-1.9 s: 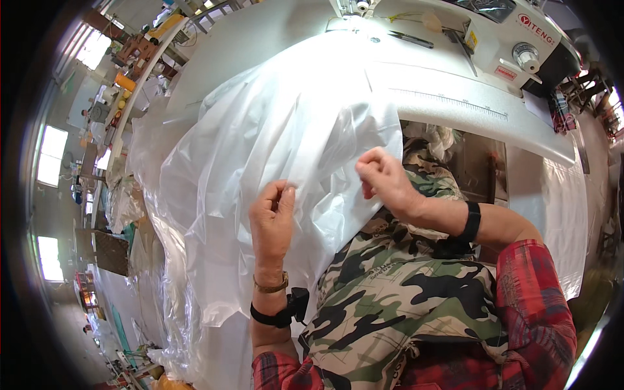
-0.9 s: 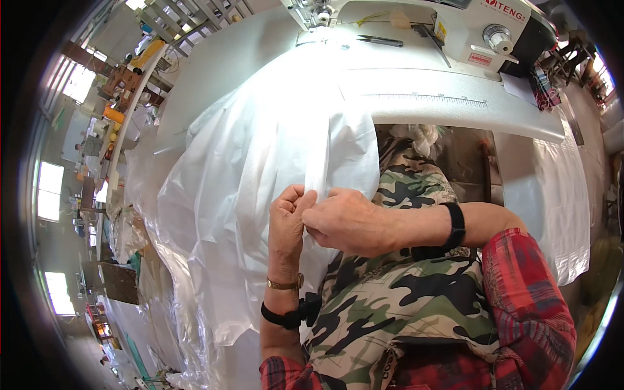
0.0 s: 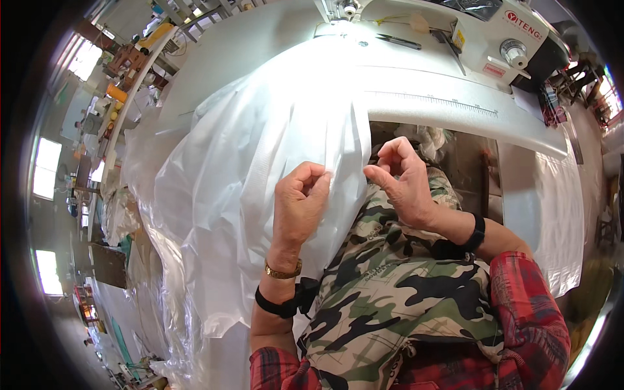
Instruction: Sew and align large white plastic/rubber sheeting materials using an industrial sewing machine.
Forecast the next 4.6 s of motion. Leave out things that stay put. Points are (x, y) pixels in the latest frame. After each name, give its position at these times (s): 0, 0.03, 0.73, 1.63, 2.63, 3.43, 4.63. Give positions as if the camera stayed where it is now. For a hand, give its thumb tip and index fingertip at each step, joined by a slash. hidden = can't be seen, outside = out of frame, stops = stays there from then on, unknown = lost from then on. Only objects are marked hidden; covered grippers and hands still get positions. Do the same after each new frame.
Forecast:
large white plastic sheet: (258, 166) (259, 165) (261, 161) (242, 124) (236, 162) (237, 152) (255, 125)
left hand: (328, 175)/(330, 179) (328, 175)/(330, 179) (323, 177)/(328, 180) (306, 195)/(307, 190) (320, 191)/(312, 166) (299, 172)/(297, 163) (336, 161)/(330, 165)
right hand: (361, 177)/(370, 169) (365, 169)/(375, 164) (321, 240)/(330, 235) (256, 212)/(252, 207) (329, 115)/(327, 110) (332, 97)/(341, 82) (338, 76)/(343, 60)

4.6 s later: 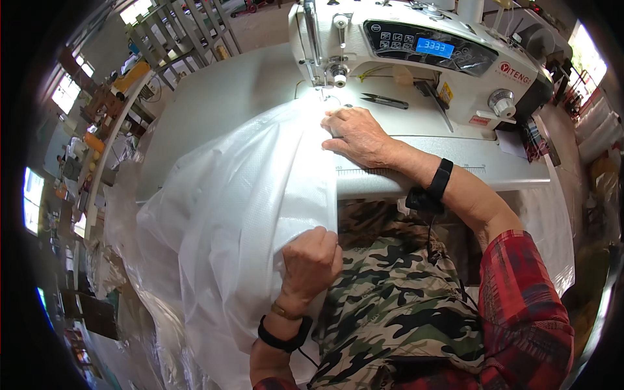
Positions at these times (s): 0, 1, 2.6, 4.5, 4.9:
large white plastic sheet: (244, 210) (251, 178) (237, 224) (249, 232) (262, 234)
left hand: (332, 243)/(327, 250) (337, 173)/(327, 137) (251, 358)/(248, 342) (264, 285)/(267, 283) (301, 293)/(286, 281)
right hand: (324, 147)/(327, 126) (333, 123)/(321, 115) (311, 257)/(317, 250) (334, 268)/(335, 273) (313, 327)/(298, 318)

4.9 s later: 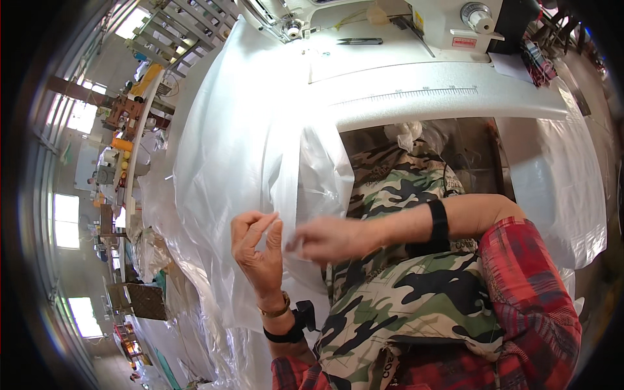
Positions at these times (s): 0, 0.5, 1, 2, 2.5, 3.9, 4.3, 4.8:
large white plastic sheet: (249, 171) (244, 179) (246, 181) (252, 167) (253, 160) (247, 175) (245, 150) (236, 159)
left hand: (284, 221)/(273, 211) (280, 210)/(284, 213) (288, 212)/(287, 215) (273, 210)/(274, 211) (261, 209)/(262, 212) (299, 213)/(304, 217) (230, 199)/(233, 198) (304, 230)/(307, 227)
right hand: (300, 256)/(291, 250) (329, 196)/(316, 183) (342, 253)/(344, 243) (352, 147)/(346, 151) (322, 167)/(317, 168) (318, 281)/(325, 268) (270, 204)/(266, 185) (275, 213)/(269, 203)

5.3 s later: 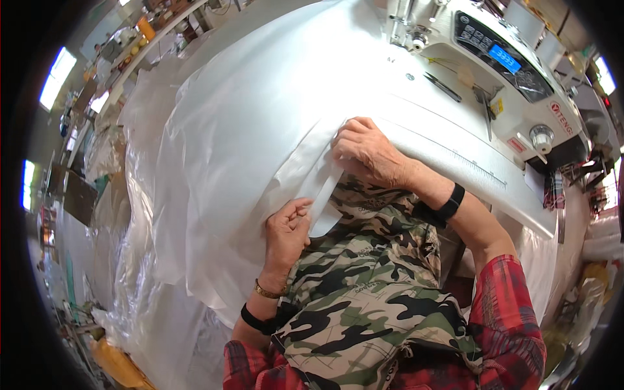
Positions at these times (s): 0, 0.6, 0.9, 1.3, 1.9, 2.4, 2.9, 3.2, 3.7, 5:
large white plastic sheet: (249, 151) (244, 150) (248, 146) (261, 134) (284, 104) (279, 94) (274, 92) (279, 106) (264, 115) (281, 118)
left hand: (309, 220)/(311, 206) (315, 201)/(312, 195) (303, 198)/(304, 191) (316, 211)/(319, 199) (338, 199)/(332, 202) (364, 131)/(355, 136) (384, 97)/(381, 85) (331, 219)/(325, 193) (208, 222)/(194, 216) (238, 212)/(246, 187)
right hand: (339, 167)/(336, 160) (343, 171)/(345, 162) (348, 154)/(353, 144) (364, 122)/(371, 102) (368, 109)/(382, 93) (370, 118)/(381, 84) (380, 100)/(377, 80) (387, 111)/(390, 101) (371, 146)/(374, 144) (383, 175)/(379, 178)

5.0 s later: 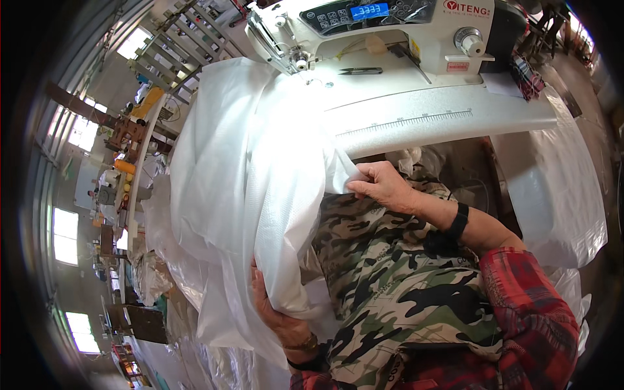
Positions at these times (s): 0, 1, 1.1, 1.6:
left hand: (258, 272)/(258, 251) (281, 255)/(275, 245) (298, 237)/(292, 227) (288, 211)/(291, 214)
right hand: (353, 181)/(354, 184) (319, 266)/(316, 264) (318, 288)/(315, 277) (327, 189)/(329, 188)

